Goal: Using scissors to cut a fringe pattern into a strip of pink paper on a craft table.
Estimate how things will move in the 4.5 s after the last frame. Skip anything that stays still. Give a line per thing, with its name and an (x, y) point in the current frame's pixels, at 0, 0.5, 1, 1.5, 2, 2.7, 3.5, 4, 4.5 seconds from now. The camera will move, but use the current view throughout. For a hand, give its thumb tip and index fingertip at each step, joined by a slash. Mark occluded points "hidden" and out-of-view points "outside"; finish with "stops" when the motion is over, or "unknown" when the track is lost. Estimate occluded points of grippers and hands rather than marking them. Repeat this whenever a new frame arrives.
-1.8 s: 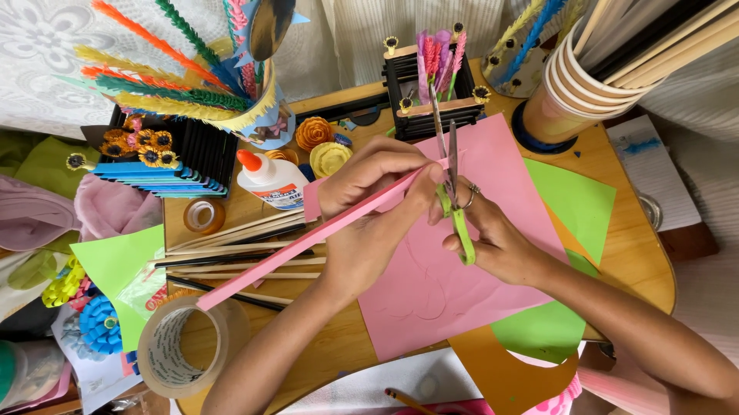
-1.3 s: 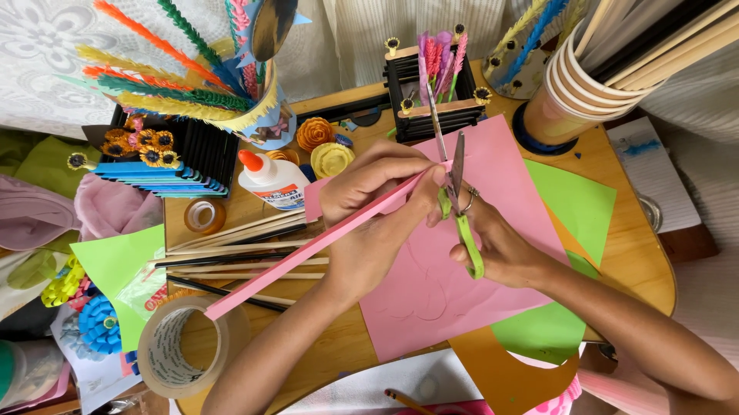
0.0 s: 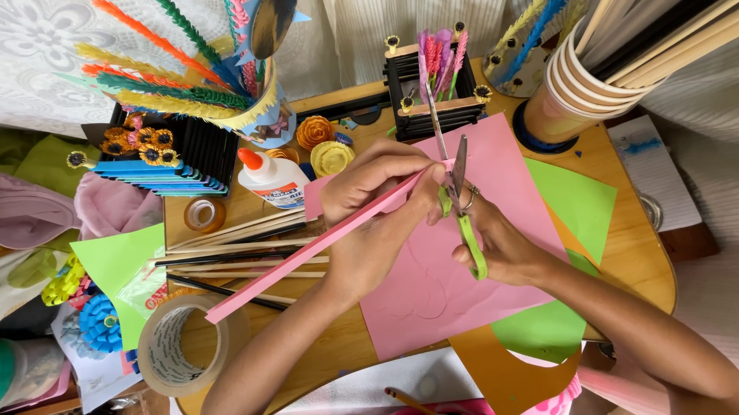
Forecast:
right hand: (450, 248)/(435, 170) (446, 245)/(431, 169) (441, 240)/(426, 205) (440, 240)/(427, 188) (442, 244)/(427, 177) (449, 247)/(429, 171) stops

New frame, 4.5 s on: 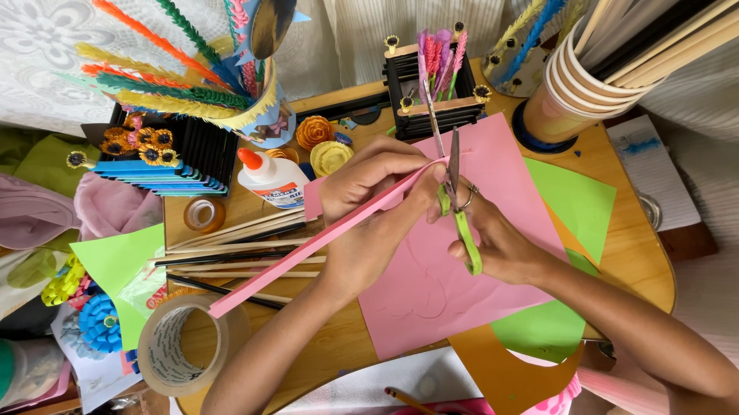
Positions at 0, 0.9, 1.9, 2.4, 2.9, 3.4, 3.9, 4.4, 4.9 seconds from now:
right hand: (455, 247)/(432, 166) (442, 243)/(426, 179) (447, 246)/(430, 170) (452, 248)/(432, 171) (442, 241)/(431, 170) (444, 245)/(425, 177) (451, 248)/(428, 173) (442, 239)/(423, 197) (458, 251)/(422, 191)

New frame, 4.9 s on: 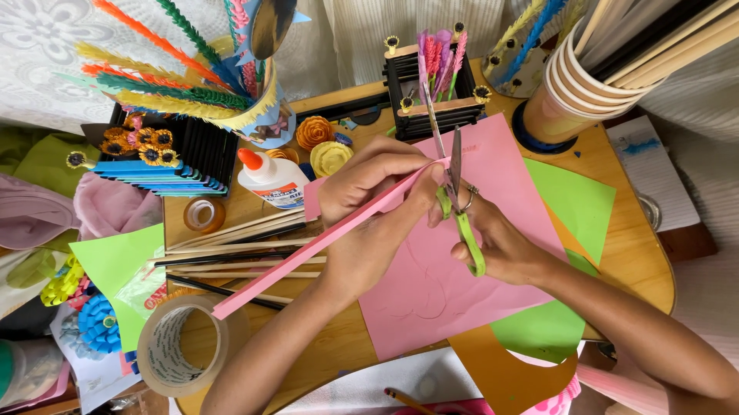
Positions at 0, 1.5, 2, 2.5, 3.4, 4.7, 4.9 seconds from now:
right hand: (458, 251)/(422, 192) (444, 241)/(425, 202) (445, 244)/(426, 180) (444, 245)/(426, 177) (443, 243)/(422, 185) (445, 241)/(424, 195) (441, 239)/(429, 175)

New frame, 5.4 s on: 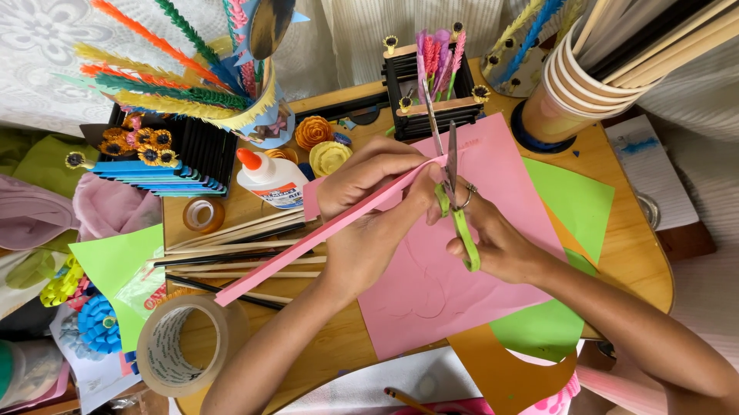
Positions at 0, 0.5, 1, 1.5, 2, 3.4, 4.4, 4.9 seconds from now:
left hand: (438, 171)/(439, 175) (439, 172)/(442, 183) (437, 171)/(440, 184) (437, 170)/(439, 190) (440, 170)/(441, 203) (439, 171)/(441, 187) (435, 169)/(438, 177) (437, 172)/(433, 182)
right hand: (445, 243)/(428, 170) (456, 248)/(430, 167) (452, 248)/(429, 166) (457, 250)/(431, 169) (459, 251)/(428, 175) (446, 242)/(427, 175) (442, 240)/(431, 216) (454, 251)/(429, 168)

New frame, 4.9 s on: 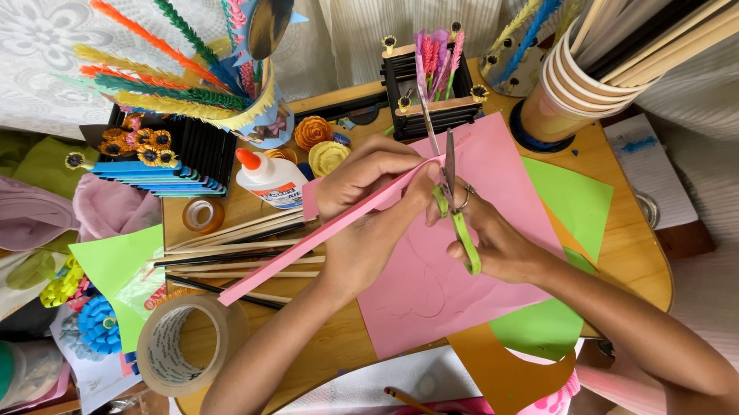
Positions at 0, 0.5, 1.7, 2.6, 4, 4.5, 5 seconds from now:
right hand: (454, 250)/(429, 167) (456, 249)/(425, 171) (440, 237)/(437, 221) (445, 241)/(424, 175) (440, 241)/(421, 179) (456, 249)/(422, 180) (454, 251)/(426, 169)

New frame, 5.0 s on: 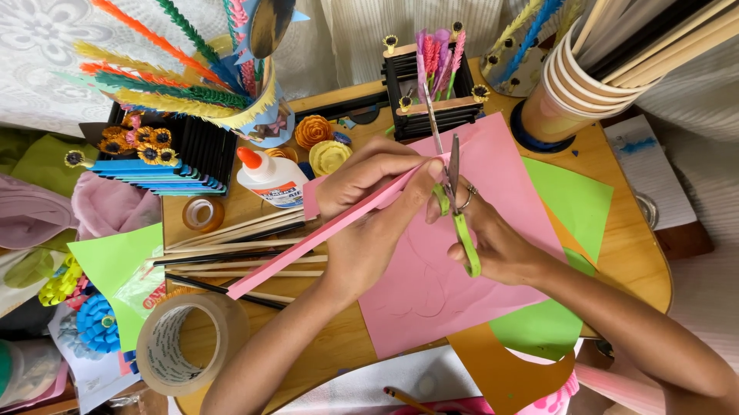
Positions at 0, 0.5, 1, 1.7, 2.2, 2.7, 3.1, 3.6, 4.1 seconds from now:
right hand: (456, 251)/(427, 169) (444, 238)/(425, 200) (459, 247)/(426, 210) (442, 239)/(423, 179) (438, 239)/(423, 175) (442, 241)/(423, 175) (442, 239)/(422, 194) (449, 245)/(419, 183) (441, 237)/(425, 174)

